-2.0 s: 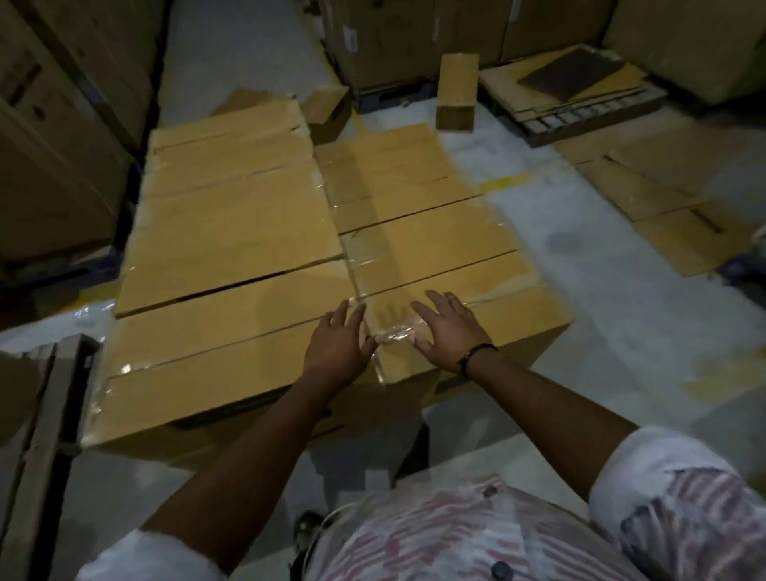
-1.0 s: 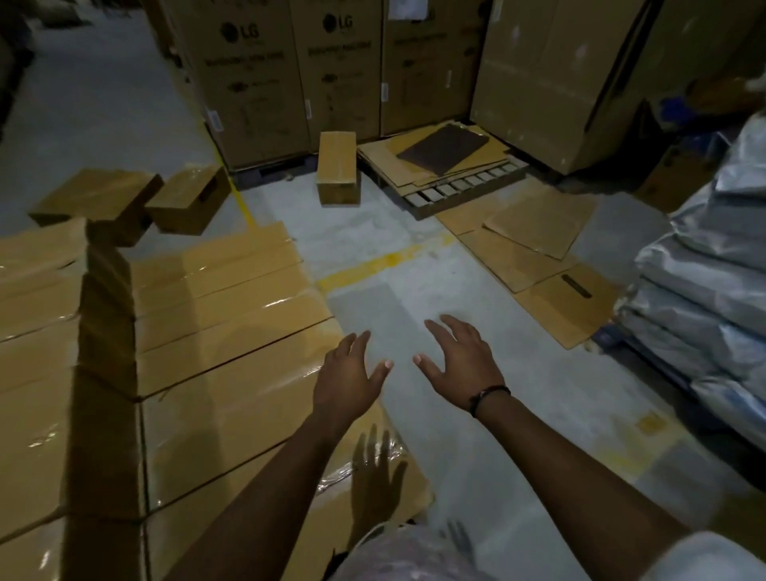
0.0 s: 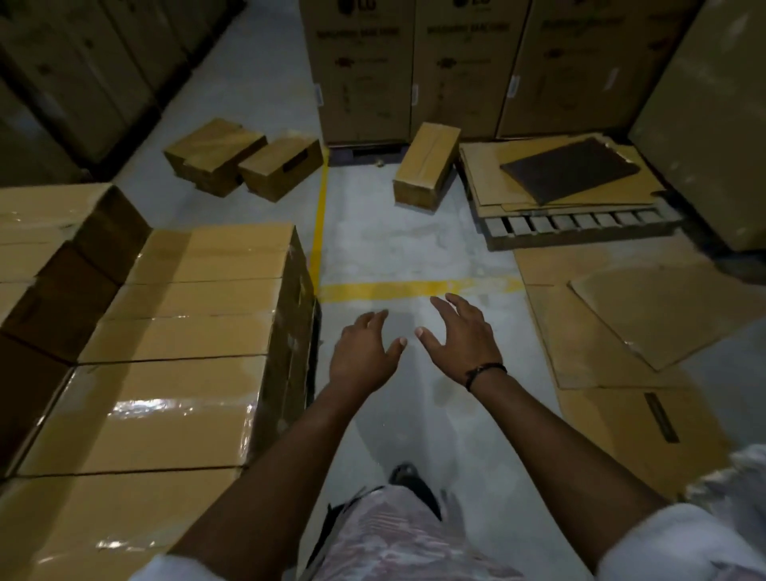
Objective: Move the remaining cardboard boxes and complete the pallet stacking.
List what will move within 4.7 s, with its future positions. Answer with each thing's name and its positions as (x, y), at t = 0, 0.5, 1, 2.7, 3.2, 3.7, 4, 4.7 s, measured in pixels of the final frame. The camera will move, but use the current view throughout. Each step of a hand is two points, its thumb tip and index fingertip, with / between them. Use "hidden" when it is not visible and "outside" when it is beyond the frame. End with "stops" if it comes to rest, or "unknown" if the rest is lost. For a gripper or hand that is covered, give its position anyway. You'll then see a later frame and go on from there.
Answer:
taped brown cardboard box: (426, 164) (426, 164) (426, 164) (426, 164) (431, 158) (427, 149) (418, 116) (367, 116)
left hand: (404, 336)/(382, 311) (436, 221)/(419, 208) (458, 143)/(443, 136) (412, 96)/(405, 98) (422, 152)/(417, 147) (428, 127)/(415, 126) (420, 88)/(405, 85) (379, 77)/(354, 80)
right hand: (421, 328)/(436, 298) (457, 215)/(464, 199) (465, 141)/(468, 133) (434, 104)/(442, 106) unknown

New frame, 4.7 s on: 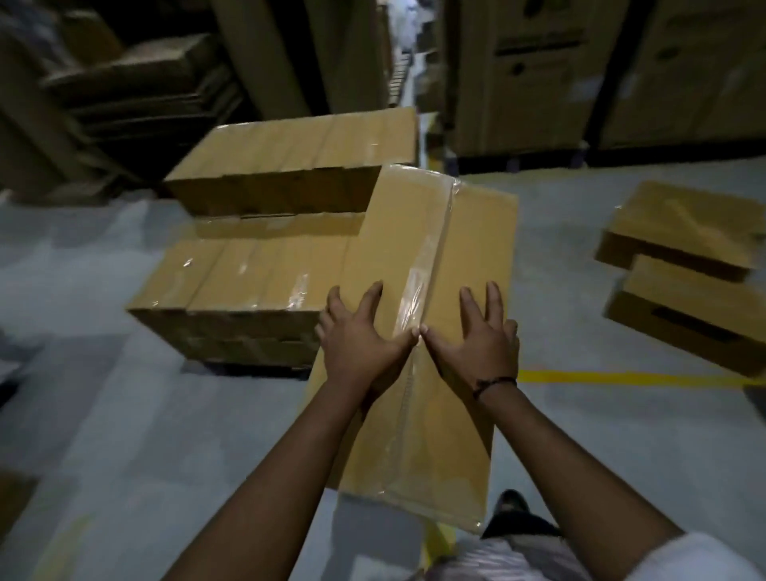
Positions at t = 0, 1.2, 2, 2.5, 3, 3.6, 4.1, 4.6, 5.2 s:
taped brown cardboard box: (416, 335) (109, 263) (140, 224) (160, 238) (150, 231) (146, 225) (151, 228) stops
left hand: (420, 323)/(378, 279) (54, 230)/(36, 219) (93, 200)/(88, 190) (84, 271)/(100, 243) (76, 275)/(87, 249) (82, 266)/(91, 246) (83, 271)/(92, 252) (81, 271)/(90, 256) (86, 250)/(93, 244)
right hand: (422, 327)/(462, 285) (84, 238)/(108, 216) (116, 199)/(137, 188) (115, 258)/(142, 242) (101, 270)/(140, 250) (111, 262)/(136, 248) (112, 268)/(134, 256) (114, 269)/(137, 256) (103, 250)/(127, 238)

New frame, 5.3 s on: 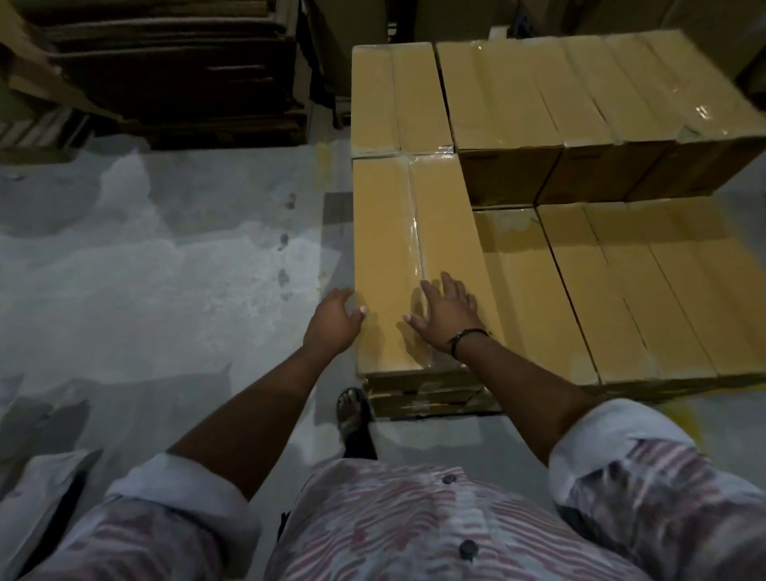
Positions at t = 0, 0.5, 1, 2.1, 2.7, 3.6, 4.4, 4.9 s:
left hand: (364, 308)/(348, 292) (345, 202)/(335, 193) (363, 178)/(351, 155) (520, 279)/(526, 253) outside outside outside outside
right hand: (408, 314)/(424, 282) (363, 233)/(381, 208) (358, 231)/(376, 202) (551, 336)/(574, 299) outside outside outside outside

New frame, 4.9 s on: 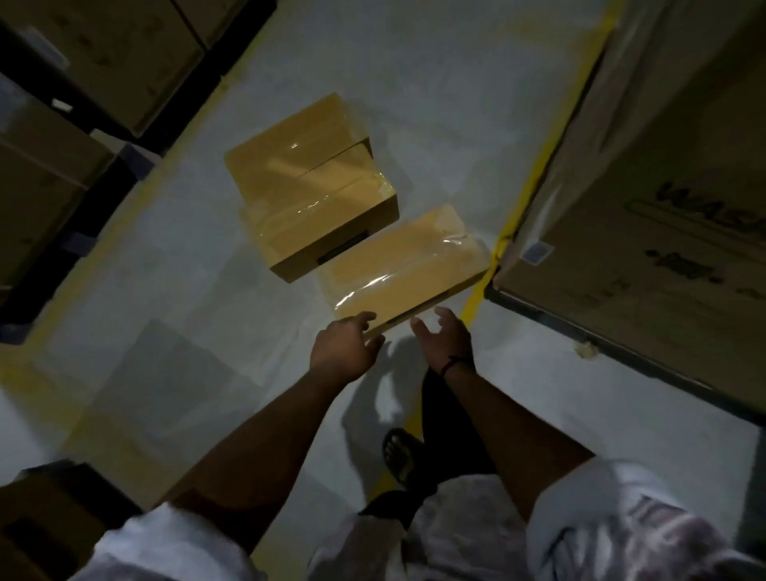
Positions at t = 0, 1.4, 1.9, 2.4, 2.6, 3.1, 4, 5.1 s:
taped brown cardboard box: (405, 267) (401, 232) (270, 255) outside outside outside outside outside
left hand: (386, 334)/(376, 313) (382, 203)/(360, 187) (225, 238)/(153, 215) outside unknown
right hand: (409, 318)/(433, 311) (399, 219)/(424, 205) (272, 236)/(288, 197) outside outside unknown

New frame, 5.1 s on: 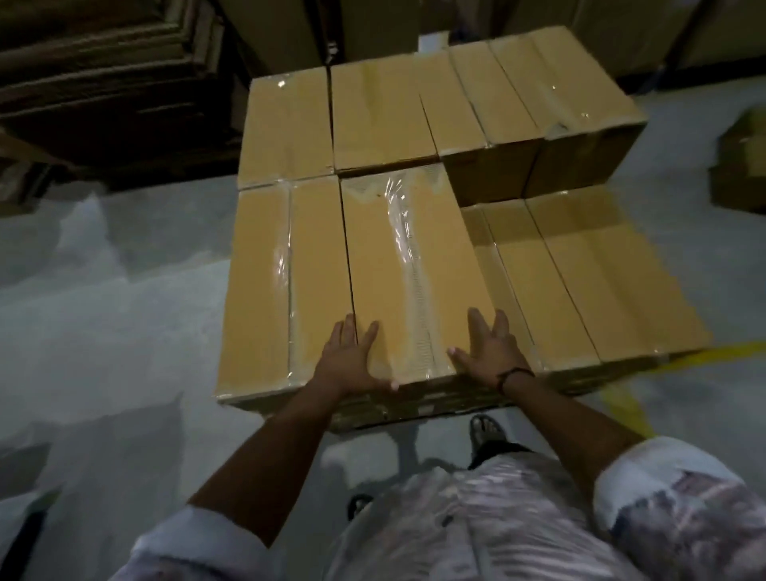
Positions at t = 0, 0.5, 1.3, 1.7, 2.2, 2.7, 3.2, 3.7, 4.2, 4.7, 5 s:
taped brown cardboard box: (413, 270) (412, 272) (411, 269) (411, 267) (411, 267) (411, 268) (401, 260) stops
left hand: (397, 389)/(374, 319) (378, 393)/(369, 317) (374, 390)/(367, 315) (373, 387)/(367, 315) (372, 389)/(366, 318) (365, 388)/(365, 319) (505, 343)/(489, 302) outside/(747, 321) outside outside outside
right hand: (449, 350)/(473, 309) (444, 375)/(470, 312) (442, 371)/(467, 309) (443, 371)/(468, 310) (436, 378)/(420, 341) (432, 390)/(416, 346) (529, 345)/(543, 305) outside outside outside outside

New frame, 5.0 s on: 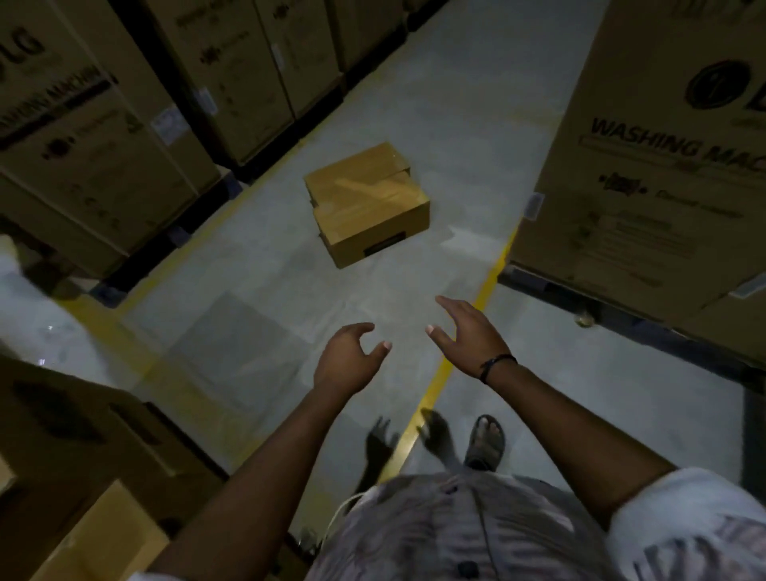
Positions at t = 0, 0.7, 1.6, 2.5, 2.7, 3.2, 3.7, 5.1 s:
taped brown cardboard box: (372, 218) (372, 218) (372, 218) (369, 219) (372, 223) (349, 231) (296, 279) outside
left hand: (389, 341)/(372, 325) (398, 203)/(383, 207) (391, 164)/(383, 176) (377, 211)/(367, 222) (374, 214)/(365, 229) (347, 217)/(337, 229) (287, 222)/(265, 271) unknown
right hand: (430, 327)/(440, 299) (428, 172)/(430, 160) (381, 135)/(376, 136) (363, 196)/(352, 188) (366, 203)/(358, 198) (346, 205)/(327, 207) (283, 231)/(239, 241) outside

